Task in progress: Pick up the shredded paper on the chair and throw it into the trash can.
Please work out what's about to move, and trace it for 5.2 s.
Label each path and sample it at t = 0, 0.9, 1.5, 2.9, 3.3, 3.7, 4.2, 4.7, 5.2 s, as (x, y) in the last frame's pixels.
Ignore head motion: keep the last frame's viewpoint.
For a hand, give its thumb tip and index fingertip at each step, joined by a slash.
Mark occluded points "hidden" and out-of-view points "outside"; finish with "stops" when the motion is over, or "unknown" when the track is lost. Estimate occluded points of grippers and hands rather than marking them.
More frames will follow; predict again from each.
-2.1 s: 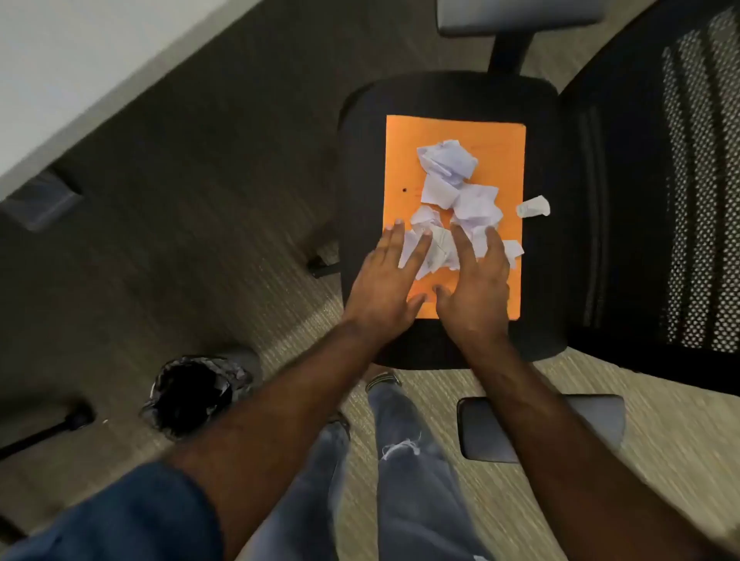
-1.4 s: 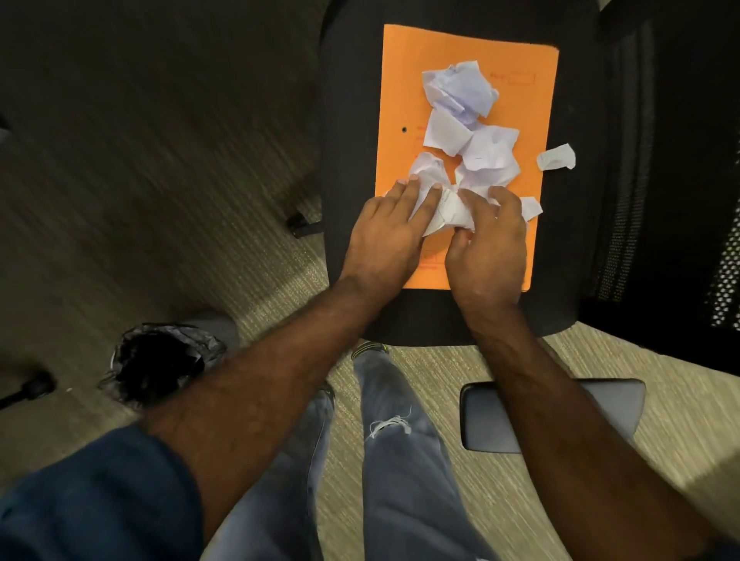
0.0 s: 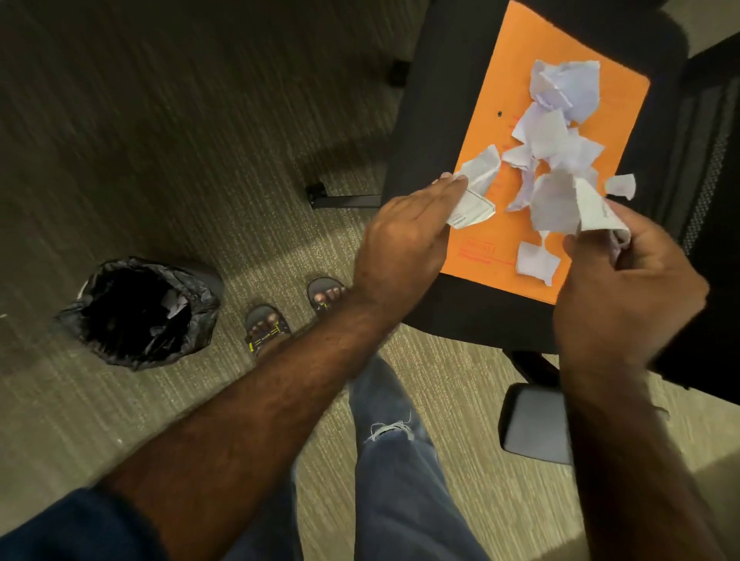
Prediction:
folded white paper scrap: (474, 189) (121, 318) (71, 365) hidden hidden hidden hidden hidden hidden
bunch of torn white paper: (576, 206) (96, 311) (79, 346) hidden hidden hidden hidden hidden hidden
bunch of torn white paper: hidden hidden hidden (532, 199) (532, 199) (532, 199) (532, 199) (531, 208) (504, 202)
left hand: (429, 226)/(453, 183) (130, 354)/(110, 322) (75, 377)/(83, 369) (152, 251)/(134, 237) (300, 199)/(280, 169) (464, 213)/(454, 163) (513, 230)/(547, 177) (511, 217)/(513, 201) (478, 207)/(481, 196)
right hand: (603, 226)/(609, 194) (122, 305)/(101, 291) (88, 331)/(88, 325) (196, 279)/(200, 234) (359, 223)/(391, 166) (518, 241)/(581, 179) (523, 272)/(583, 197) (516, 278)/(550, 228) (559, 261)/(543, 238)

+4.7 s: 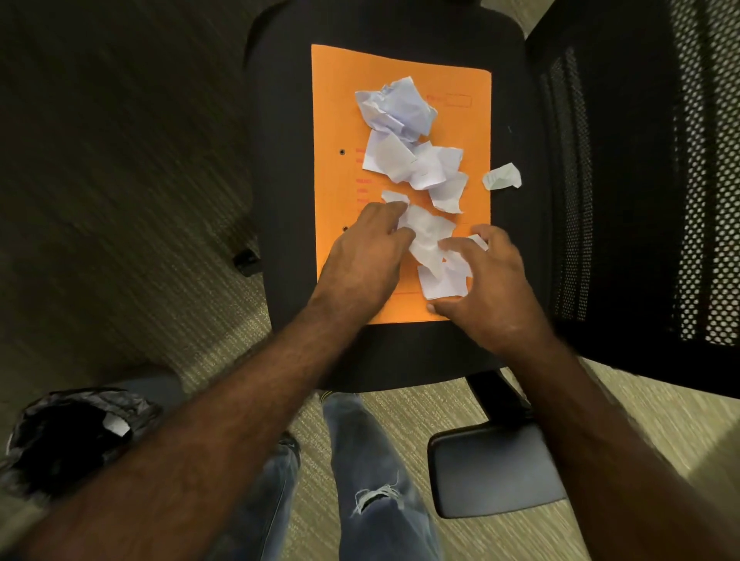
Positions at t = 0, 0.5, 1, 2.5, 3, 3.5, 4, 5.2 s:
bunch of torn white paper: (421, 229) (386, 233) (274, 240) (36, 478) (45, 477) hidden hidden hidden
small bunch of torn white paper: (449, 274) (436, 271) (331, 271) (29, 476) (27, 486) hidden hidden hidden
left hand: (396, 247)/(397, 229) (354, 250)/(357, 236) (238, 274)/(244, 259) (47, 503)/(47, 498) (65, 491)/(48, 490) (60, 455)/(38, 450) (125, 336)/(96, 318) (406, 189)/(388, 75)
right hand: (426, 305)/(443, 244) (459, 277)/(436, 258) (359, 272)/(327, 253) (46, 470)/(26, 471) (63, 491)/(37, 462) (85, 459)/(48, 418) (142, 355)/(102, 298) (427, 214)/(441, 149)

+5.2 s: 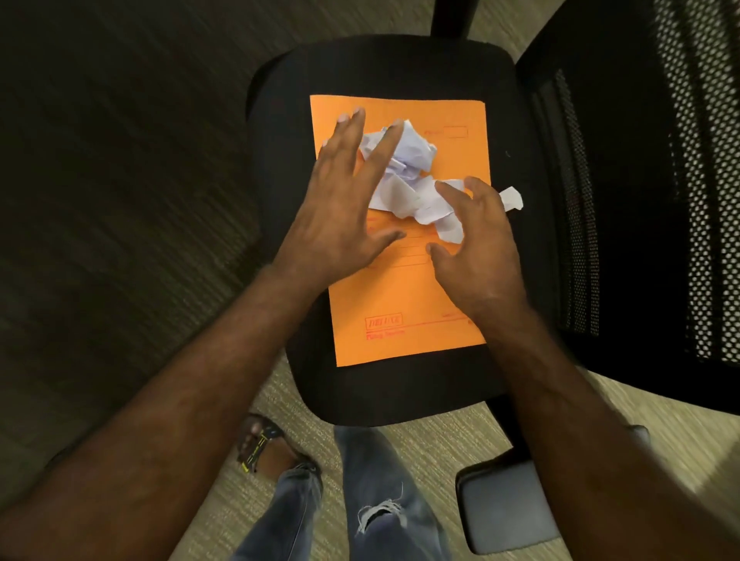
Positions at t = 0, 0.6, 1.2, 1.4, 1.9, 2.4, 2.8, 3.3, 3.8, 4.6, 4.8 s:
crumpled wad of white paper scraps: (407, 174) (420, 185) (378, 198) (354, 196) (207, 274) (109, 414) (104, 471) (113, 477) (123, 469) stops
left hand: (413, 229)/(388, 125) (398, 213)/(411, 180) (344, 226)/(349, 208) (313, 233)/(317, 215) (147, 343)/(143, 327) (26, 517)/(14, 510) outside outside outside (79, 441)/(34, 428) (114, 389)/(75, 370)
right hand: (434, 247)/(443, 185) (434, 228)/(425, 213) (411, 231)/(401, 215) (383, 232)/(374, 216) (223, 313)/(198, 301) (80, 461)/(57, 461) (53, 529)/(33, 536) (32, 559)/(31, 553) outside/(8, 560) (109, 430)/(81, 415) (139, 374)/(115, 356)

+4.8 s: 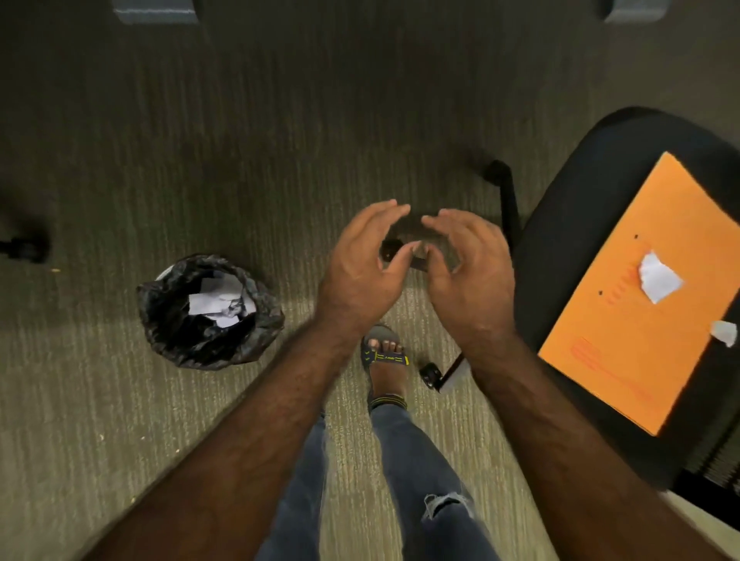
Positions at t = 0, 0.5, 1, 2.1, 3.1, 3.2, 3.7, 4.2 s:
flat white paper scrap: (659, 278) (659, 278) (659, 278) (676, 285) (445, 244) (400, 255) (230, 303) (185, 315)
small white paper scrap: (724, 332) (724, 332) (724, 332) outside (530, 230) (482, 232) (286, 280) (214, 301)
left hand: (410, 244)/(399, 209) (596, 276)/(583, 233) (680, 311)/(684, 274) (664, 283)/(667, 280) (429, 249)/(430, 244) (383, 260)/(385, 255) (216, 312)/(218, 314) (172, 327)/(177, 325)
right hand: (437, 248)/(433, 223) (631, 247)/(641, 222) outside outside (530, 243)/(533, 222) (484, 246)/(485, 225) (287, 292)/(286, 270) (212, 314)/(215, 284)

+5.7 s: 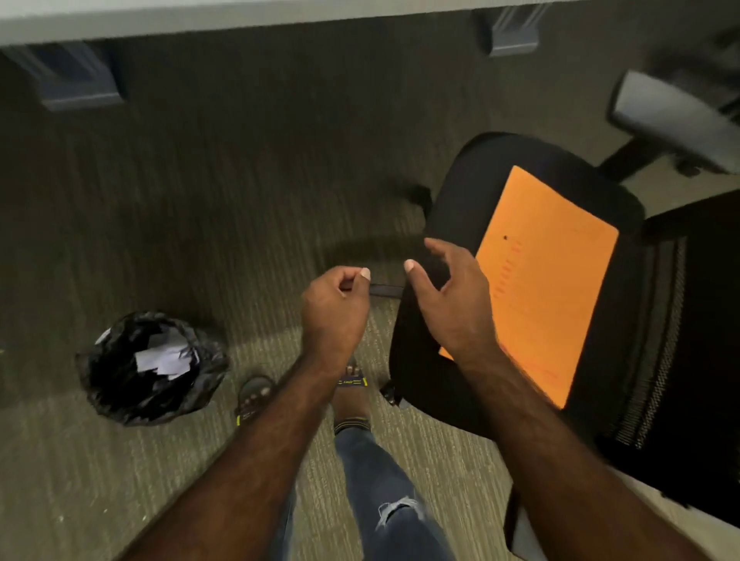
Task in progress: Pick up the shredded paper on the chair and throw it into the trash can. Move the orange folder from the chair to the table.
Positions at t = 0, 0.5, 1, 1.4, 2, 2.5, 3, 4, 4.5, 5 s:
orange folder: (534, 283) (534, 283) (529, 284) (491, 276) (489, 264) (494, 181) (519, 25) hidden hidden outside
left hand: (363, 270)/(367, 275) (462, 279)/(453, 280) (473, 274)/(468, 268) (433, 262)/(433, 254) (385, 255)/(398, 241) (318, 187)/(341, 151) unknown
right hand: (412, 261)/(426, 241) (545, 305)/(580, 290) (575, 315)/(600, 309) (546, 314)/(569, 293) (573, 304)/(600, 260) (656, 209)/(691, 130) outside unknown

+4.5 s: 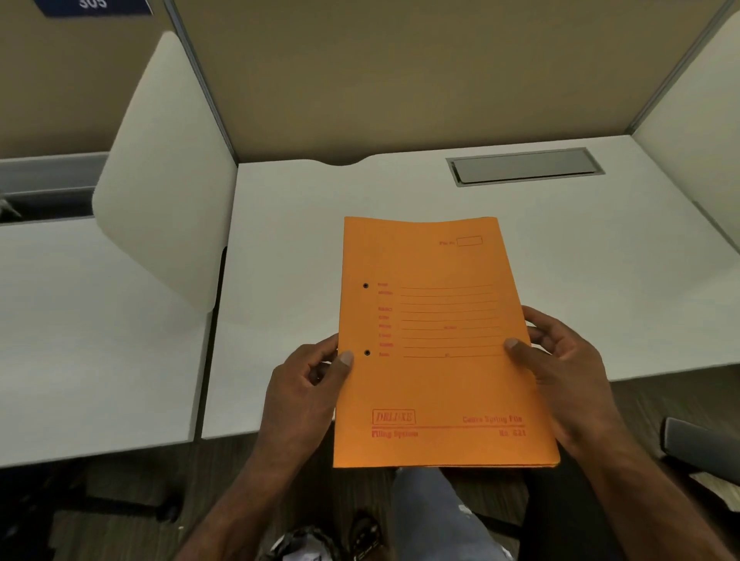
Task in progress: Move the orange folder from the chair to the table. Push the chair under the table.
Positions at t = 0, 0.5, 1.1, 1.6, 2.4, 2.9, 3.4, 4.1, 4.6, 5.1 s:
orange folder: (434, 335) (413, 225) (393, 185) (386, 186) (383, 192) stops
left hand: (350, 351)/(354, 329) (348, 240)/(354, 216) (350, 201)/(353, 192) (349, 204)/(350, 199) (338, 214)/(334, 212) (328, 237)/(324, 231) (317, 309)/(312, 295) (371, 398)/(368, 381) (522, 489)/(510, 456) outside
right hand: (512, 337)/(522, 307) (468, 227)/(479, 211) (429, 186)/(436, 175) (419, 185)/(425, 175) (428, 199)/(437, 193) (434, 224)/(441, 211) (463, 287)/(472, 266) (536, 403)/(553, 376) (720, 539)/outside outside

